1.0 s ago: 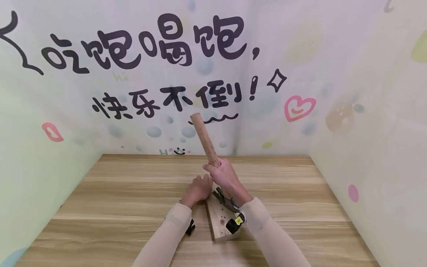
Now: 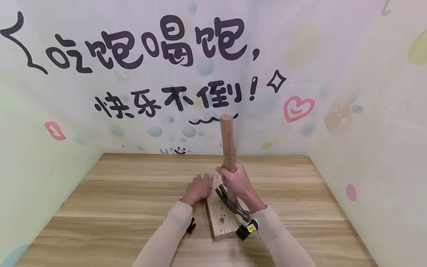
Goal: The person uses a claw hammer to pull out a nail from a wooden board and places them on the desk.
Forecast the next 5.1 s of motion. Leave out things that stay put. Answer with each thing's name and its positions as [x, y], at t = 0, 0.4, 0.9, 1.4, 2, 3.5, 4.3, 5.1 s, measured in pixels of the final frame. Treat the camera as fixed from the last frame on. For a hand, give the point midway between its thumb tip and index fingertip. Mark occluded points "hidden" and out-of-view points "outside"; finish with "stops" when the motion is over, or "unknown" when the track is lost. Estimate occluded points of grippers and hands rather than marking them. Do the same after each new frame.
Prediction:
claw hammer with wooden handle: [230, 168] [237, 169] [246, 167] [245, 168] [244, 170] [240, 172] [235, 174] [231, 175]
small metal nail: hidden hidden hidden hidden hidden [212, 191] [189, 188] hidden
left hand: [210, 177] [210, 176] [206, 177] [214, 187] [220, 196] [214, 191] [190, 191] [173, 201]
right hand: [219, 172] [225, 171] [233, 170] [232, 172] [231, 173] [228, 176] [224, 177] [219, 180]

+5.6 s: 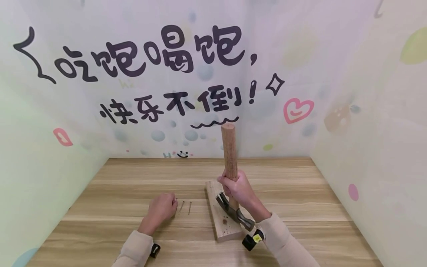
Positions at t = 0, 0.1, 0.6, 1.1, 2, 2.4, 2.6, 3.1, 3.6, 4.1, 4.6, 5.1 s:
claw hammer with wooden handle: [232, 177] [231, 176] [232, 177] [232, 177] [236, 178] [236, 179] [237, 179] [253, 178] [263, 183] [266, 185] [266, 184] [268, 187]
left hand: [174, 204] [174, 204] [172, 205] [173, 205] [210, 182] [217, 181] stops
right hand: [220, 182] [220, 182] [221, 182] [221, 183] [224, 183] [224, 183] [225, 184] [241, 180] [251, 182] [255, 182] [257, 174] [267, 167]

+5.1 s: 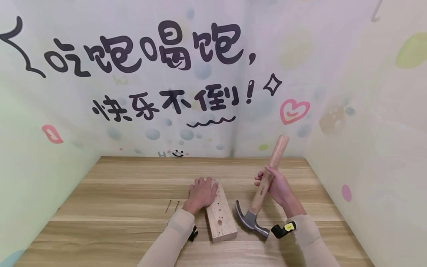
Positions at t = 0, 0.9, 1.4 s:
claw hammer with wooden handle: [264, 187] [259, 196] [259, 196]
right hand: [263, 167] [265, 175] [268, 178]

